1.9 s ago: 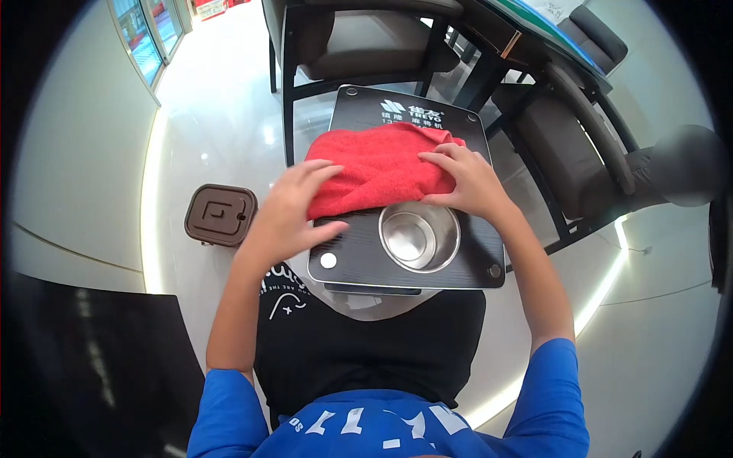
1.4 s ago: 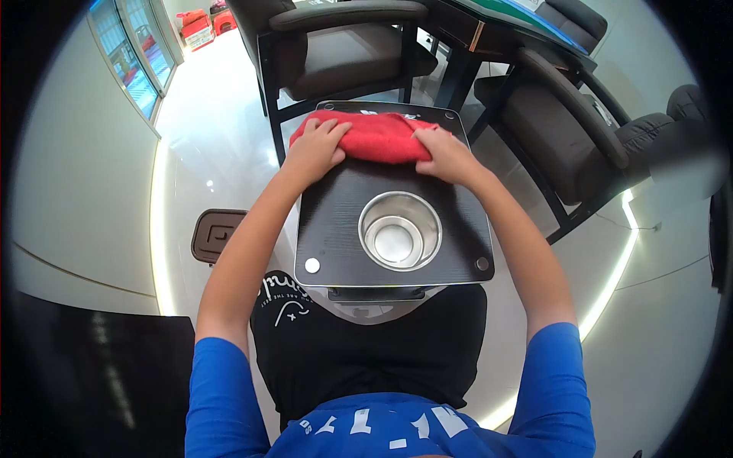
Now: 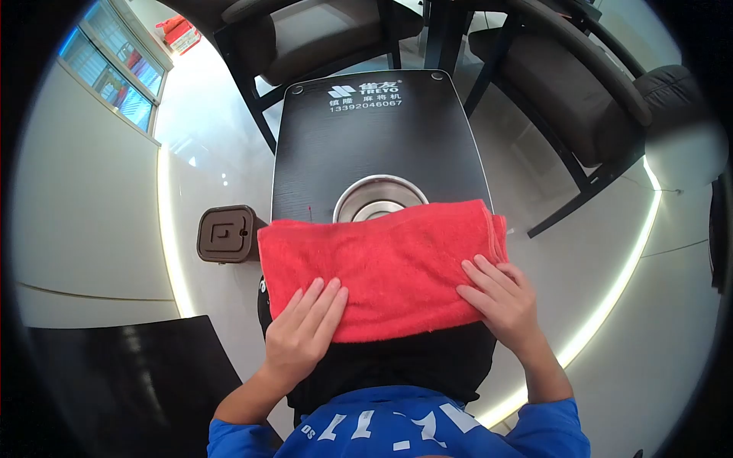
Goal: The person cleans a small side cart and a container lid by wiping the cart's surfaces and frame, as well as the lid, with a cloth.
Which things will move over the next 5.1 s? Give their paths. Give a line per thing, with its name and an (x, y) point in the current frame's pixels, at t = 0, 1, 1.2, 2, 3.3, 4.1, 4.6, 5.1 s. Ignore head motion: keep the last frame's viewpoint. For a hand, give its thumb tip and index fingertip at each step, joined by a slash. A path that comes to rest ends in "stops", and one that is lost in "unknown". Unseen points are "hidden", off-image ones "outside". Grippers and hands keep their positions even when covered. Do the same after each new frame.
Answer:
red cloth: (384, 273) (395, 351) (410, 341) (516, 307) (446, 139) (432, 217) (449, 146) (427, 221)
black side cart with chrome legs: (378, 183) (378, 183) (378, 183) (380, 184) (374, 135) stops
left hand: (329, 316)/(339, 292) (366, 342)/(403, 324) (355, 332)/(380, 285) (297, 255)/(303, 245) (317, 166)/(332, 193) (314, 169)/(326, 196) (317, 173)/(327, 198) (320, 177)/(328, 200)
right hand: (477, 297)/(467, 286) (353, 332)/(357, 325) (377, 324)/(384, 317) (476, 303)/(486, 302) (467, 100)/(466, 95) (440, 209)/(446, 196) (464, 111)/(469, 100) (434, 217)/(441, 207)

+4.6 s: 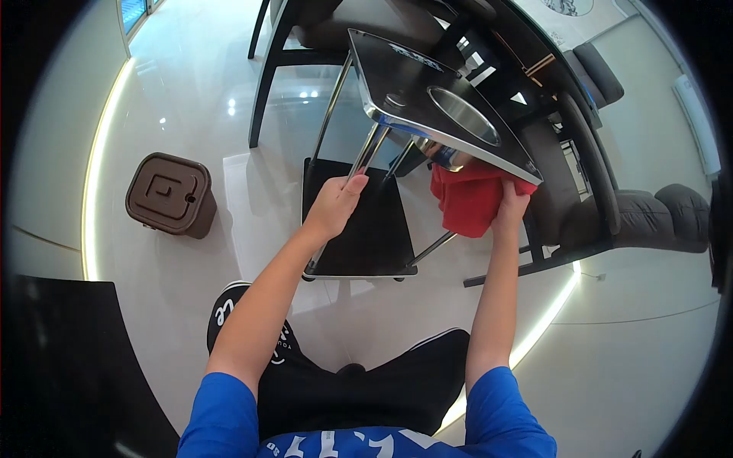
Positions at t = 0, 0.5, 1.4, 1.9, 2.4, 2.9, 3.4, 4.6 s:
red cloth: (472, 197) (400, 251) (513, 265) (427, 264) (349, 296) (376, 303) (405, 322) (412, 247)
black side cart with chrome legs: (407, 155) (404, 157) (400, 154) (407, 159) (407, 165) (400, 176) (387, 183) (361, 181)
left hand: (361, 175)/(347, 205) (359, 179)/(342, 205) (354, 183)/(346, 207) (369, 203)/(355, 221) (401, 213)/(392, 225) (306, 166)/(278, 159) (308, 157)/(293, 156) (295, 147)/(297, 174)
right hand: (503, 175)/(509, 167) (410, 251)/(418, 242) (531, 260)/(529, 240) (451, 267)/(438, 253) (365, 250)/(345, 248) (391, 264)/(374, 271) (426, 288)/(412, 290) (435, 228)/(427, 231)

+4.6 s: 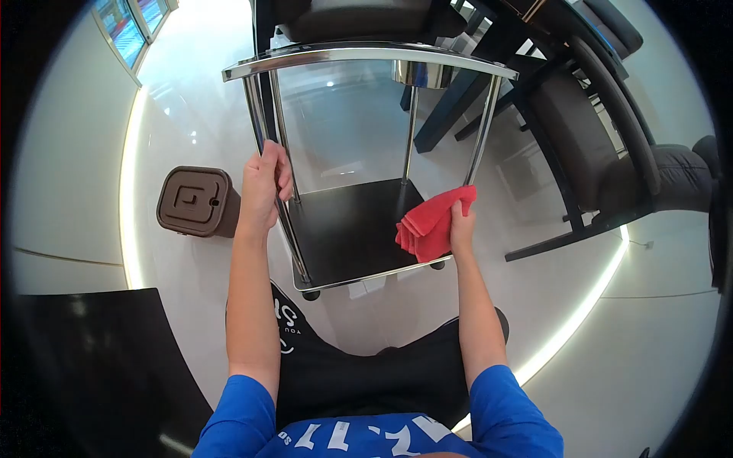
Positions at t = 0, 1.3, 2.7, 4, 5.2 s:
red cloth: (433, 223) (439, 181) (512, 205) (393, 286) (424, 241)
black side cart with chrome legs: (361, 160) (335, 149) (339, 155) (389, 165) (351, 169)
left hand: (272, 141)/(280, 165) (262, 130)/(256, 103) (264, 129)/(278, 113) (297, 118)/(305, 124) (276, 153)/(273, 186)
right hand: (454, 200)/(448, 204) (461, 160)/(465, 157) (541, 212)/(542, 195) (411, 282)/(410, 253) (437, 216)/(437, 208)

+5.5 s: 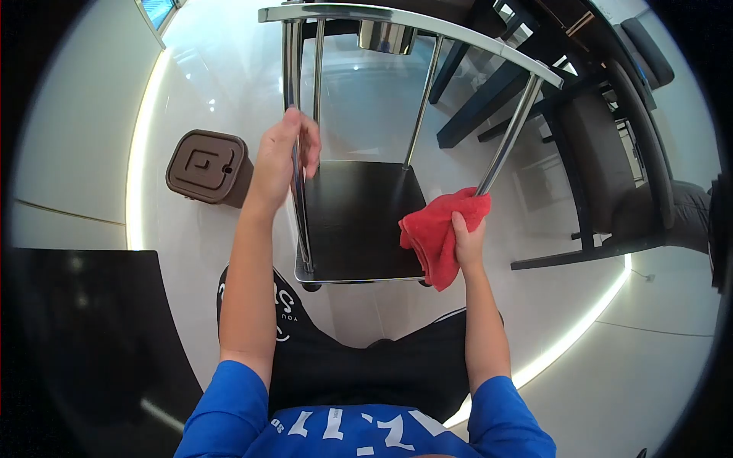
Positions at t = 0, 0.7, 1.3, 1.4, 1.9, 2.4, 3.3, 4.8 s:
red cloth: (440, 232) (448, 208) (482, 140) (472, 168) (440, 229) (465, 222) (329, 239) (301, 116)
black side cart with chrome legs: (376, 147) (372, 138) (365, 136) (364, 137) (366, 138) (366, 138) (345, 140) (306, 141)
left hand: (292, 109)/(313, 142) (292, 96)/(324, 97) (315, 98)/(337, 116) (316, 99)/(336, 118) (316, 99)/(333, 117) (321, 98)/(341, 118) (327, 103)/(336, 123) (293, 136)/(297, 94)
right hand: (455, 211)/(456, 203) (468, 180)/(473, 174) (510, 102)/(506, 102) (495, 137)/(494, 136) (458, 212)/(461, 206) (494, 214)/(491, 209) (320, 242)/(325, 225) (286, 60)/(298, 63)

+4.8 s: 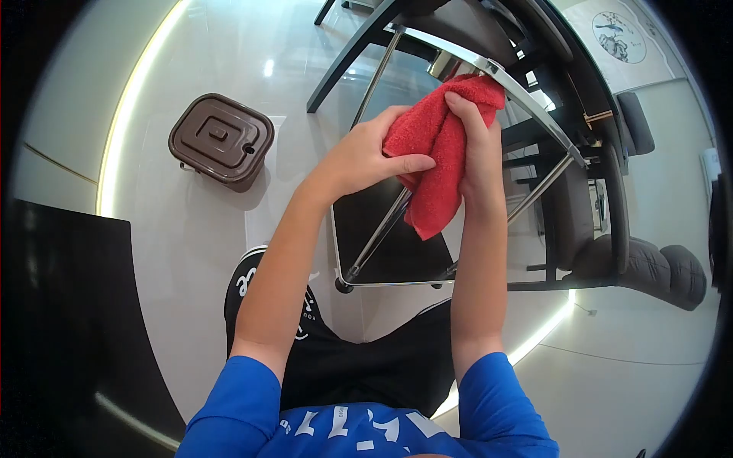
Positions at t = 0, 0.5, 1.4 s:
red cloth: (439, 147) (433, 177) (384, 265)
black side cart with chrome legs: (433, 169) (448, 173) (469, 185)
left hand: (431, 163)/(416, 116) (442, 133)/(436, 104) (466, 199)/(475, 195)
right hand: (453, 95)/(447, 96) (449, 136)/(443, 127) (378, 239)/(390, 209)

